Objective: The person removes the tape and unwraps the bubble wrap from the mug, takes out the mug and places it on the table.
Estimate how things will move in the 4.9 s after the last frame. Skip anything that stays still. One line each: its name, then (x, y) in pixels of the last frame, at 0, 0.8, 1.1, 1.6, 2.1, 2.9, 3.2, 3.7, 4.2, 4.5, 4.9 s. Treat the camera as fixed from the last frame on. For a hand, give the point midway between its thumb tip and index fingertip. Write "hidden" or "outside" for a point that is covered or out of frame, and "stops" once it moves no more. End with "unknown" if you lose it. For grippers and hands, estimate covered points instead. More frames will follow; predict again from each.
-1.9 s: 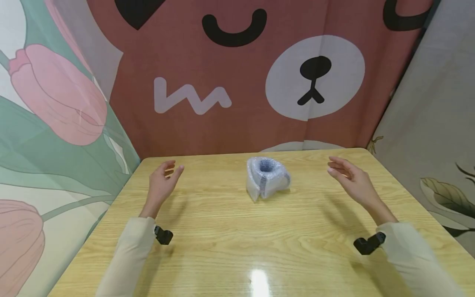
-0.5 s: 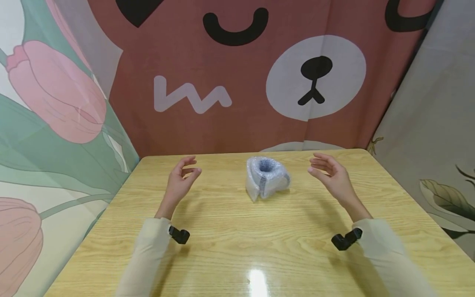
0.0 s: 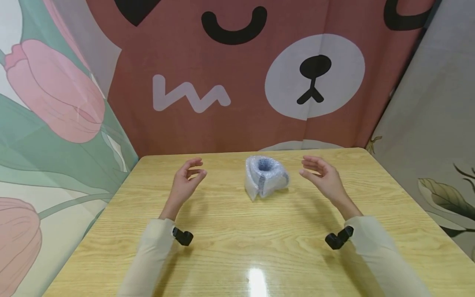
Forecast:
left hand: (206, 166) (219, 174) (224, 178) (233, 182) (241, 185) (247, 189) (248, 190) (252, 190) (256, 191) stops
right hand: (305, 164) (295, 167) (291, 168) (288, 168) (286, 168) (281, 168) stops

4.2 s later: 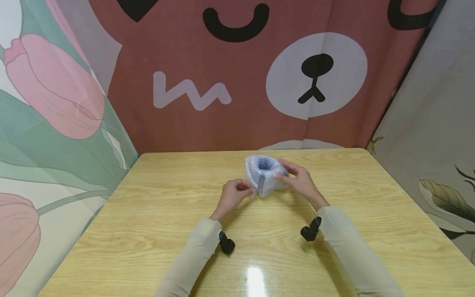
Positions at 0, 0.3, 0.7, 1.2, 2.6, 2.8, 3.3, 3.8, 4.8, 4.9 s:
left hand: (255, 190) (256, 190) (256, 189) (256, 190) (255, 193) (254, 193) (254, 194) (254, 191) (253, 181) (252, 181)

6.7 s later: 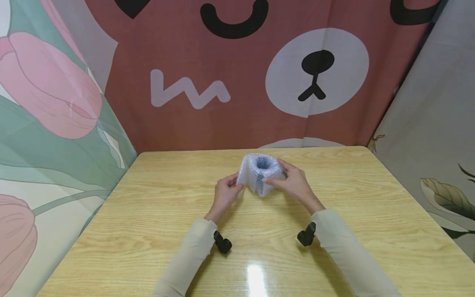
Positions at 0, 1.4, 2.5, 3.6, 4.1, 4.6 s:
left hand: (244, 179) (234, 175) (227, 174) (223, 170) (220, 166) (235, 167)

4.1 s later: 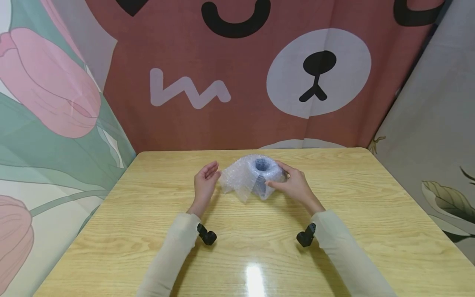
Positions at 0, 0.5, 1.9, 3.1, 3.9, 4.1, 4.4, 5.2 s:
left hand: (220, 167) (235, 168) (248, 179) (248, 173) (248, 170) stops

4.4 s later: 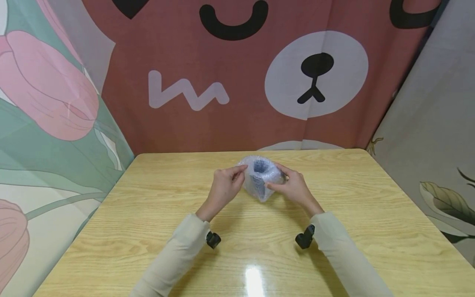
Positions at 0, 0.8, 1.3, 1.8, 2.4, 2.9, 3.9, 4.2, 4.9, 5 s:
left hand: (247, 169) (249, 170) (257, 172) (254, 171) (252, 173) (252, 171) (252, 162) (251, 160) (246, 154) (245, 154)

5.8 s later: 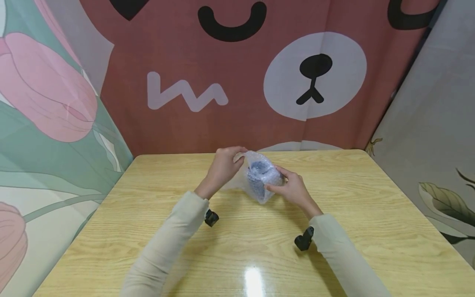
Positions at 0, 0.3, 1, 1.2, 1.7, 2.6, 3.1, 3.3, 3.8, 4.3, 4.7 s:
left hand: (248, 154) (251, 160) (248, 158) (248, 159) (246, 159) (244, 154) (244, 150) stops

